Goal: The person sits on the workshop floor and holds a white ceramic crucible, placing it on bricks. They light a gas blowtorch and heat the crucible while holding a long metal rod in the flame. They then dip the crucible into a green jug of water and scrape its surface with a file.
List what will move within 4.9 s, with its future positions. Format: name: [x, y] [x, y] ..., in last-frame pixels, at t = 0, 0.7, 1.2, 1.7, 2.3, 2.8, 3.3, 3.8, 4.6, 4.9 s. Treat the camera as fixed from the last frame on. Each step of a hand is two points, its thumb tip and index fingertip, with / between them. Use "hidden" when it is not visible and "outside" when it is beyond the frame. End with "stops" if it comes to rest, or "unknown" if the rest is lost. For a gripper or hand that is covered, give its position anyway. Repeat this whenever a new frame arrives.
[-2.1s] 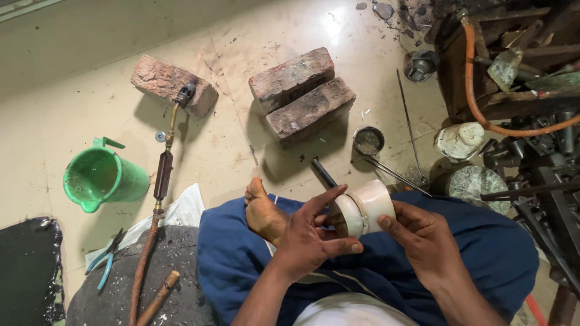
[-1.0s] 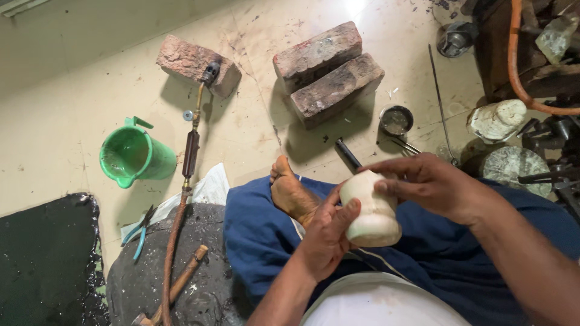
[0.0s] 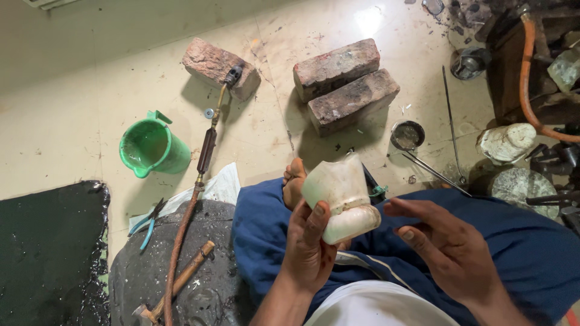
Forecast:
white ceramic crucible: [341, 199] [276, 169] [272, 166] [289, 177] [318, 196] [332, 172] [340, 202] [356, 214] [347, 216] [375, 254]
small hammer with dark metal handle: hidden outside outside outside hidden hidden [422, 238] [416, 235] [454, 247] [492, 205]
left hand: [318, 201]/[335, 182] [288, 165]/[303, 145] [301, 156]/[315, 144] [302, 144]/[320, 136] [292, 187]/[327, 185] [312, 166]/[333, 152] [320, 205]/[341, 177] [333, 225]/[340, 185] [355, 231]/[327, 196] [430, 287]/[324, 207]
right hand: [405, 234]/[394, 204] [397, 305]/[390, 280] [469, 298]/[464, 284] [533, 310]/[528, 296] [537, 259]/[527, 241] [475, 265]/[470, 249] [410, 237]/[408, 222] [408, 240]/[410, 224] [422, 243]/[426, 226] [466, 261]/[454, 236]

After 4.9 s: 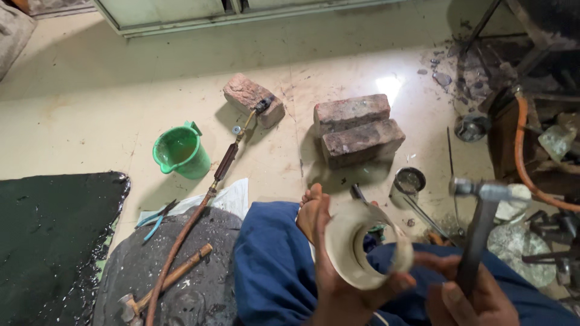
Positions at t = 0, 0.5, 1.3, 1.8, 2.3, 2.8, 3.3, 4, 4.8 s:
white ceramic crucible: [366, 246] [321, 267] [265, 235] [271, 228] [259, 235] [275, 242] [277, 242] [289, 242] [278, 247]
small hammer with dark metal handle: [478, 231] [407, 210] [343, 263] [331, 247] [325, 261] [362, 302] [391, 281] [325, 277] [322, 267]
left hand: [412, 282]/[328, 201] [358, 269]/[286, 235] [230, 234]/[263, 210] [249, 237]/[259, 207] [227, 243]/[261, 212] [230, 238]/[290, 220] [237, 236]/[284, 215] [251, 249]/[293, 212] [250, 256]/[283, 231]
right hand: [455, 289]/[446, 266] [359, 284]/[383, 252] [357, 284]/[355, 256] [351, 262]/[350, 237] [310, 190]/[297, 192] [328, 222]/[304, 203] [342, 268]/[333, 239] [353, 299]/[348, 269] [357, 301]/[339, 266]

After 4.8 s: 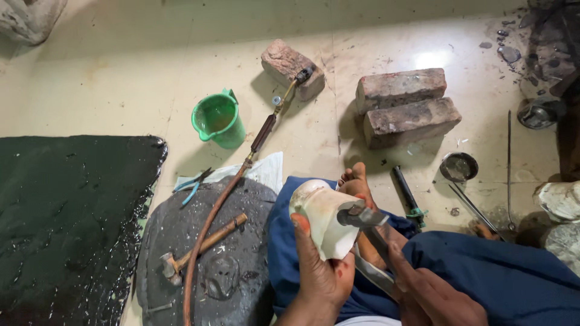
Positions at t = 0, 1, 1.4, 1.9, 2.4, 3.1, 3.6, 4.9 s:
white ceramic crucible: [324, 217] [321, 230] [334, 236] [339, 241] [329, 242] [326, 243] [340, 252] [325, 250]
small hammer with dark metal handle: [377, 241] [362, 261] [359, 264] [362, 265] [353, 256] [354, 262] [365, 276] [352, 276]
left hand: [296, 223]/[328, 202] [285, 226]/[328, 206] [297, 225]/[342, 212] [304, 232]/[328, 219] [304, 235]/[338, 221] [301, 239]/[333, 223] [302, 237]/[345, 227] [291, 242]/[328, 217]
right hand: [403, 279]/[389, 242] [354, 256]/[341, 215] [385, 308]/[365, 271] [387, 308]/[371, 270] [384, 307]/[362, 260] [390, 314]/[369, 277] [381, 318]/[358, 274] [380, 315]/[363, 277]

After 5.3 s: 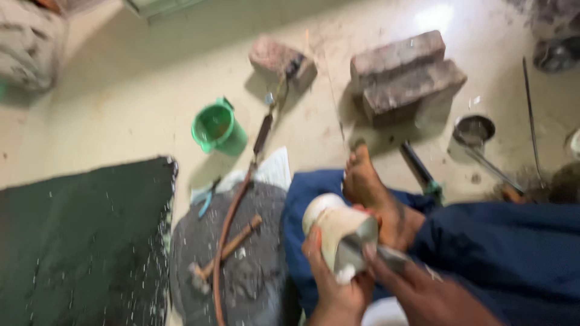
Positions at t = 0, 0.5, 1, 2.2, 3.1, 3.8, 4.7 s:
white ceramic crucible: [340, 235] [323, 239] [333, 248] [419, 295] [420, 314] [375, 254] [367, 226]
small hammer with dark metal handle: [379, 254] [420, 288] [447, 280] hidden [438, 259] hidden hidden
left hand: [310, 233]/[351, 212] [287, 236]/[318, 198] [297, 250]/[322, 187] outside/[406, 267] outside/[418, 285] [361, 277]/[370, 249] [341, 240]/[355, 223]
right hand: [415, 298]/[381, 260] [377, 159]/[350, 167] [388, 198]/[363, 199] outside/[430, 253] outside/[425, 282] [395, 303]/[388, 245] [378, 264]/[371, 250]

